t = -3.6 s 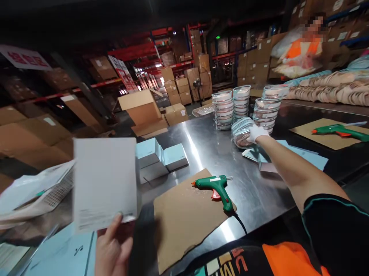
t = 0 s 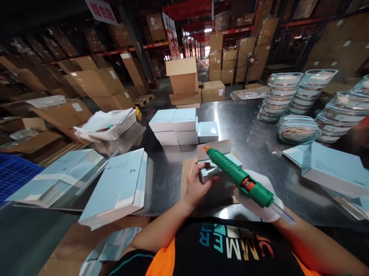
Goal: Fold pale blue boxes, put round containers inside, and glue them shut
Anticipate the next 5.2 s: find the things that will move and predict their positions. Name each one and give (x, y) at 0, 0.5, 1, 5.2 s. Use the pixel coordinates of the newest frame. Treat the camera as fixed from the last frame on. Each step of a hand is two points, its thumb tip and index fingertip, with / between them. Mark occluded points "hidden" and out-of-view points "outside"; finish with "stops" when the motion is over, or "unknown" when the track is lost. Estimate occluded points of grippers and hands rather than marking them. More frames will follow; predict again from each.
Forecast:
green hot glue gun: (239, 178) (254, 162) (255, 171) (255, 171)
pale blue box: (216, 172) (213, 175) (213, 179) (210, 126)
left hand: (217, 176)/(210, 166) (209, 173)/(202, 164) (205, 179)/(201, 168) (207, 180)/(191, 155)
right hand: (235, 183)/(238, 187) (249, 165)/(244, 170) (224, 163)/(218, 156) (229, 159)/(219, 145)

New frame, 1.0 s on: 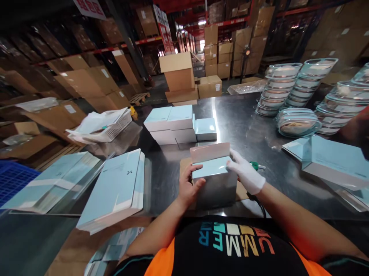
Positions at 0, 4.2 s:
pale blue box: (212, 178) (207, 122)
left hand: (204, 178)/(200, 167) (206, 179)/(189, 154)
right hand: (223, 161)/(217, 154) (228, 158)/(217, 143)

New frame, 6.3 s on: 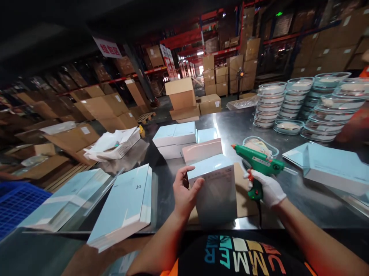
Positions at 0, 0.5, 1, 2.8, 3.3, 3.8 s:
pale blue box: (213, 188) (218, 190) (218, 178) (274, 149) (232, 166) (216, 182)
round clear container: (259, 147) (259, 147) (259, 147) hidden (338, 146) (218, 167)
left hand: (202, 177)/(193, 170) (206, 176)/(199, 169) (208, 187)/(200, 172) (259, 165)/(259, 160) (217, 183)/(205, 166) (213, 202)/(207, 187)

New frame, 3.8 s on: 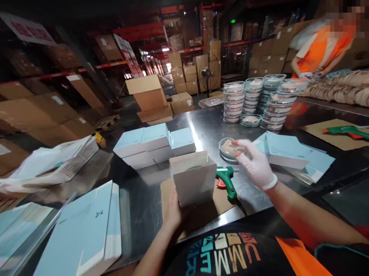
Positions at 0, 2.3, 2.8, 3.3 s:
green hot glue gun: (226, 179) hidden (223, 164) (224, 174)
left hand: (193, 202)/(186, 189) (185, 183)/(179, 177) (180, 184)/(174, 178) (180, 188)/(176, 180)

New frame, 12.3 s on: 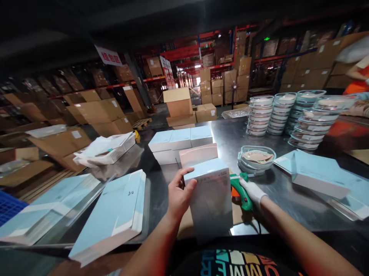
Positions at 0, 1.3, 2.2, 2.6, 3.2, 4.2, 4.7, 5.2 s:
green hot glue gun: (240, 186) (244, 186) (244, 186) (244, 186) (244, 186) (250, 171) (244, 181) (240, 189)
pale blue box: (209, 195) (217, 200) (204, 186) (210, 204) (203, 198) (198, 189) (207, 191) (205, 194)
round clear container: (256, 157) (256, 157) (273, 169) (240, 197) (199, 181) hidden hidden hidden
left hand: (196, 178)/(193, 171) (206, 197)/(211, 173) (194, 200)/(181, 184) (206, 215)/(197, 192) (194, 199)/(194, 192) (189, 185)/(186, 180) (209, 189)/(203, 183) (198, 188)/(193, 181)
right hand: (236, 176)/(239, 185) (231, 190)/(231, 159) (286, 162)/(290, 169) (232, 185)/(237, 189) (211, 186)/(207, 177) (245, 188)/(248, 180) unknown

